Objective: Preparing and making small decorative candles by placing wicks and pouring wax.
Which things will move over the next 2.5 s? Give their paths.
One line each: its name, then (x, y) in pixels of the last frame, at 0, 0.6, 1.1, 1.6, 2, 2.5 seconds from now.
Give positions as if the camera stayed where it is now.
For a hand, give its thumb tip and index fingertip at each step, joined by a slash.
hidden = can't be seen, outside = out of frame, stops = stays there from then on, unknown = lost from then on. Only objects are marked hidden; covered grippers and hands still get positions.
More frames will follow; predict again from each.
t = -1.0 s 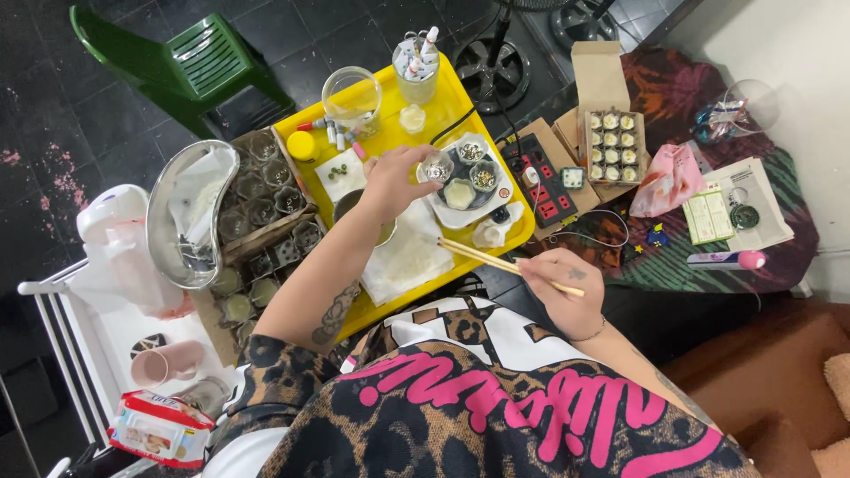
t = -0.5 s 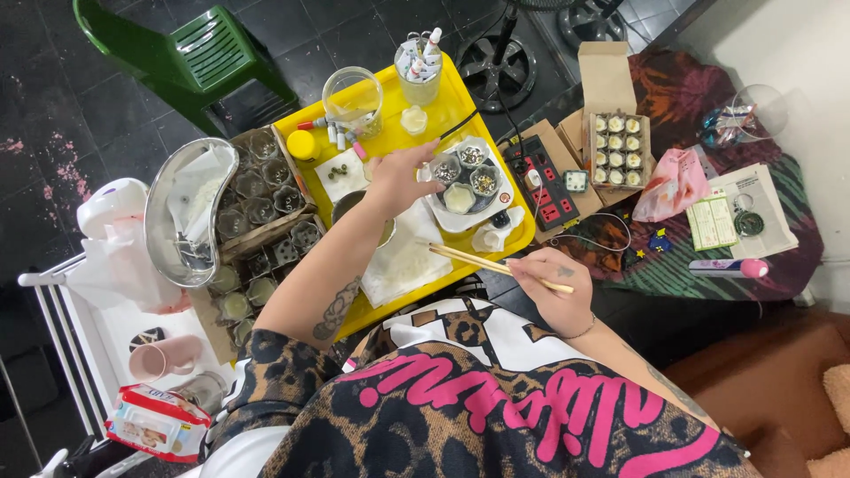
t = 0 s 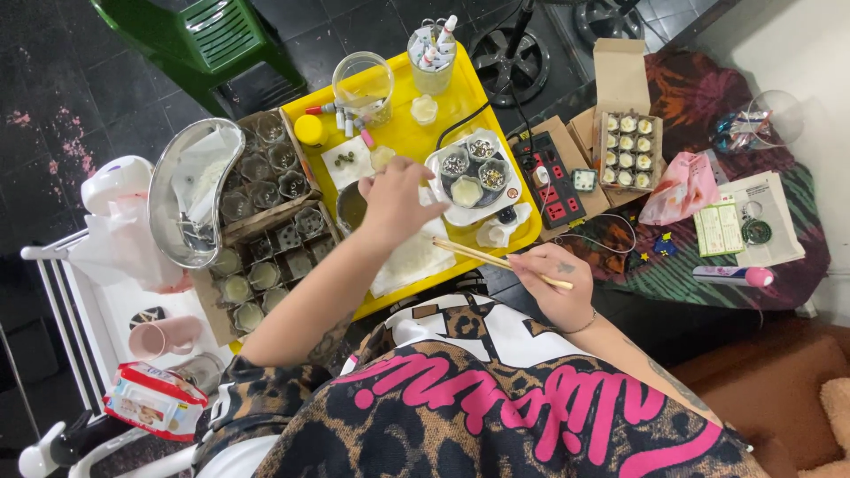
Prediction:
pair of wooden chopsticks: (502, 263) (513, 267) (514, 266) (510, 258) (463, 265) (407, 256)
small glass cup of pale wax: (466, 191) (466, 191) (442, 198) (402, 257) (391, 266) (393, 266)
left hand: (445, 211)/(429, 178) (475, 210)/(439, 189) (456, 214)/(427, 195) (414, 265)/(391, 247) (408, 270)/(384, 259) (407, 273)/(385, 254)
right hand: (517, 267)/(514, 257) (521, 272)/(516, 261) (524, 272)/(520, 263) (527, 256)/(523, 249) (473, 257)/(464, 250) (400, 258)/(391, 245)

